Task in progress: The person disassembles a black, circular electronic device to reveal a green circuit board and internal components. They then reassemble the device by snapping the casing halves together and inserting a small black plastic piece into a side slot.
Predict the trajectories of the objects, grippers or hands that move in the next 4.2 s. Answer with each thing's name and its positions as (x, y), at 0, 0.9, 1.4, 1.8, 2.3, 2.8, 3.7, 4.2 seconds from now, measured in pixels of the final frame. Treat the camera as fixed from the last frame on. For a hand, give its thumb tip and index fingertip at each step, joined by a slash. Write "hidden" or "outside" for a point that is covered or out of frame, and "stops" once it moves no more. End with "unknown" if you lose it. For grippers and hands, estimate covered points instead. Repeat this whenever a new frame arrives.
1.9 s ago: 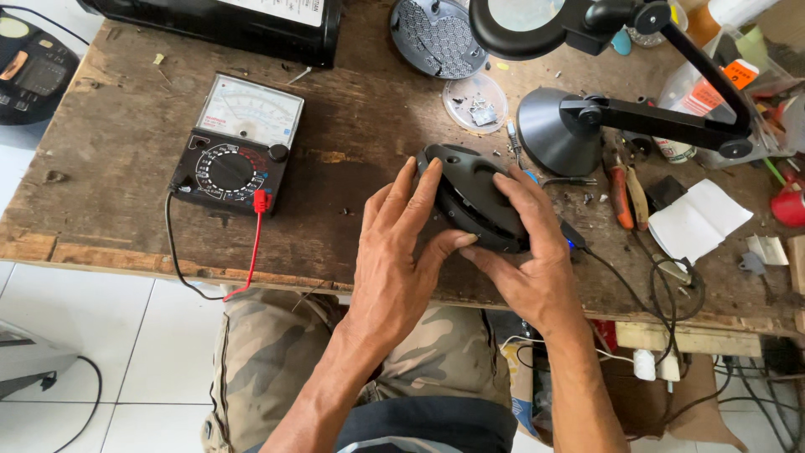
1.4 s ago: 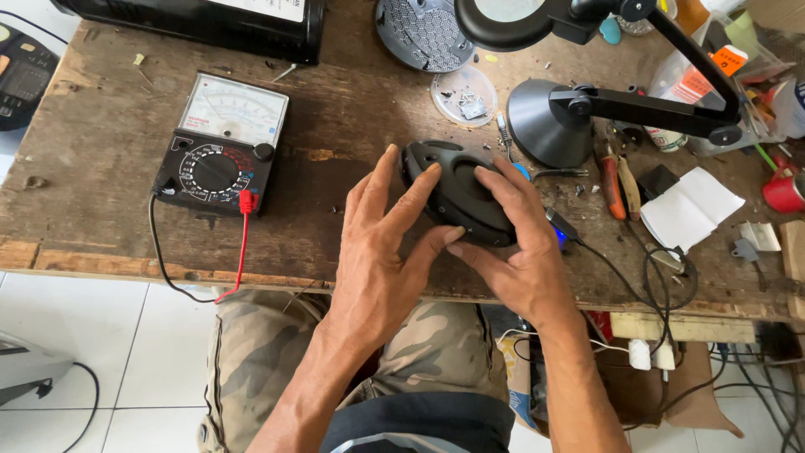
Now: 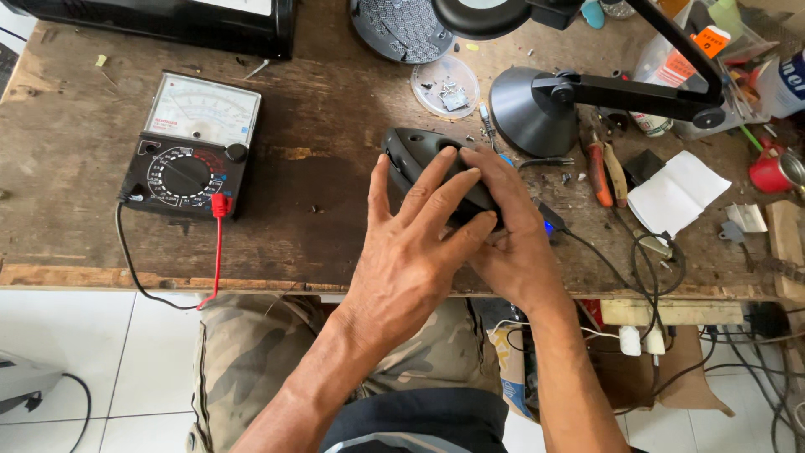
black round device casing: (440, 177) (402, 154) (394, 152) (390, 150) (391, 152) (390, 153) (395, 151) (395, 149)
curved black button strip: (405, 171) (361, 165) (352, 168) (334, 162) (338, 170) (334, 165) (344, 169) (347, 167)
left hand: (464, 235)/(488, 220) (393, 185)/(411, 172) (378, 181)/(385, 159) (362, 191)/(388, 195) (376, 193)/(415, 177) (360, 202)/(410, 169) (393, 190)/(425, 171) (402, 188)/(417, 173)
right hand: (456, 220)/(465, 158) (400, 203)/(417, 117) (381, 201)/(405, 113) (386, 198)/(405, 114) (397, 207)/(407, 120) (396, 207)/(407, 119) (411, 203)/(415, 120) (413, 202)/(413, 118)

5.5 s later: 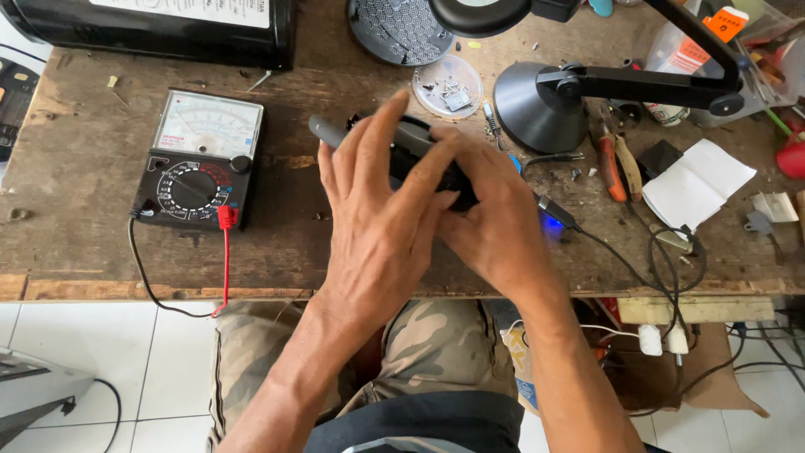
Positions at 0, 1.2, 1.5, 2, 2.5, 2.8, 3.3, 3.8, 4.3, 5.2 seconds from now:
black round device casing: (413, 161) (405, 163) (401, 163) (403, 165) (398, 165) (398, 164) (396, 164) (397, 163) (398, 164) (420, 162)
curved black button strip: (375, 155) (393, 157) (396, 156) (402, 154) (399, 151) (400, 149) (397, 146) (398, 146) (401, 149) (426, 149)
left hand: (436, 190)/(454, 142) (417, 193)/(443, 157) (410, 187)/(437, 144) (418, 180)/(438, 166) (428, 176)/(439, 164) (431, 175)/(443, 168) (446, 167)/(440, 169) (446, 166)/(441, 167) (442, 165)/(442, 168) (440, 161)/(443, 158)
right hand: (437, 210)/(432, 135) (461, 201)/(473, 163) (458, 199)/(458, 183) (458, 206)/(460, 200) (453, 200)/(456, 195) (458, 201)/(459, 187) (457, 199)/(456, 182) (465, 198)/(460, 184) (470, 192)/(460, 184) (487, 188)/(475, 176)

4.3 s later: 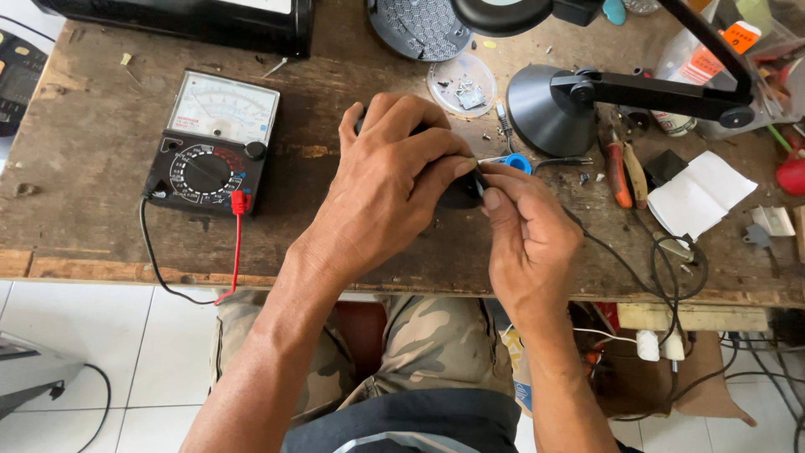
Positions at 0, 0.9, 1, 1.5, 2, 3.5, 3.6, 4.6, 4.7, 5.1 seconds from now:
black round device casing: (421, 159) (444, 158) (443, 158) (438, 159) (439, 160) (430, 151) stops
curved black button strip: (425, 143) (451, 145) (450, 146) (448, 148) (446, 149) (423, 148) stops
left hand: (467, 161)/(465, 165) (464, 158)/(467, 155) (464, 156)/(465, 157) (462, 157)/(466, 156) (457, 159)/(468, 155) (455, 186)/(394, 83) (455, 187)/(397, 90) (454, 186)/(397, 94) (454, 186)/(397, 91) (447, 188)/(383, 78)
right hand: (492, 190)/(481, 181) (510, 186)/(497, 175) (515, 185)/(499, 173) (511, 184)/(496, 171) (508, 188)/(494, 175) (482, 185)/(485, 180) (484, 184)/(486, 181) (484, 186)/(485, 187) (480, 187)/(485, 189) (472, 178)/(478, 178)

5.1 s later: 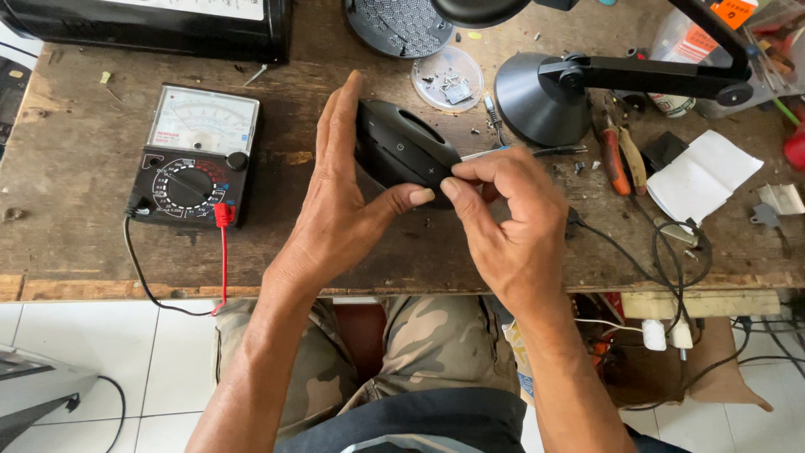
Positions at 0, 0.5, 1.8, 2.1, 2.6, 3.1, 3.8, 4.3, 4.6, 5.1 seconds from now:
black round device casing: (407, 152) (406, 152) (394, 152) (394, 152) (395, 150) (399, 152) (389, 170) (370, 169) (354, 175) (352, 174)
curved black button strip: (399, 148) (400, 147) (395, 149) (395, 149) (397, 149) (384, 149) (355, 179) (326, 183) (304, 184) (302, 175)
left hand: (428, 188)/(353, 79) (419, 181)/(363, 80) (374, 144)/(364, 100) (373, 143)/(364, 99) (364, 138)/(356, 95) (396, 131)/(359, 95) (381, 198)/(335, 108) (328, 190)/(311, 145) (304, 205)/(292, 174) (326, 238)/(296, 171)
right hand: (450, 176)/(456, 176) (450, 178)/(429, 155) (424, 173)/(423, 163) (425, 174)/(423, 162) (426, 173)/(426, 161) (439, 179)/(445, 148) (393, 231)/(404, 174) (386, 244)/(387, 177) (355, 250)/(365, 188) (358, 238)/(370, 191)

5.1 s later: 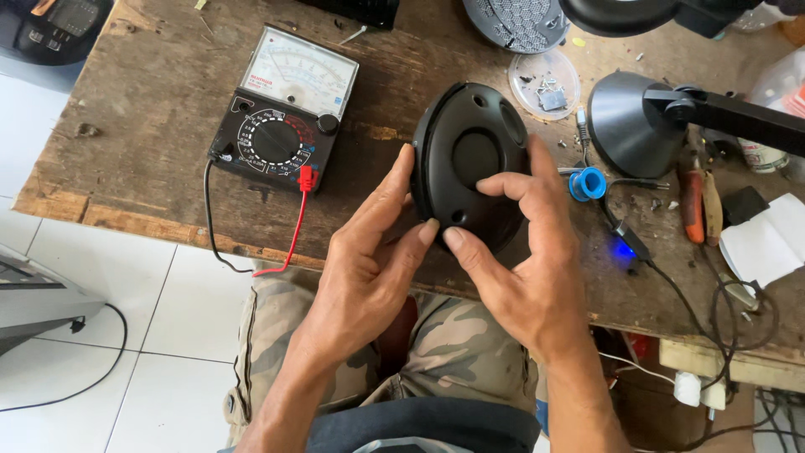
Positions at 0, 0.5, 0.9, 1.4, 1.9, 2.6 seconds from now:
black round device casing: (470, 167) (481, 173) (488, 174) stops
curved black button strip: (419, 157) (433, 157) (442, 150) (442, 151) (454, 150) (449, 151)
left hand: (429, 230)/(410, 151) (435, 238)/(421, 153) (437, 239)/(428, 153) (442, 233)/(431, 150) (446, 228)/(446, 150) (436, 207)/(437, 166)
right hand: (456, 236)/(483, 190) (474, 222)/(493, 200) (479, 224)/(498, 205) (484, 221)/(502, 201) (483, 223)/(504, 206) (480, 229)/(502, 206)

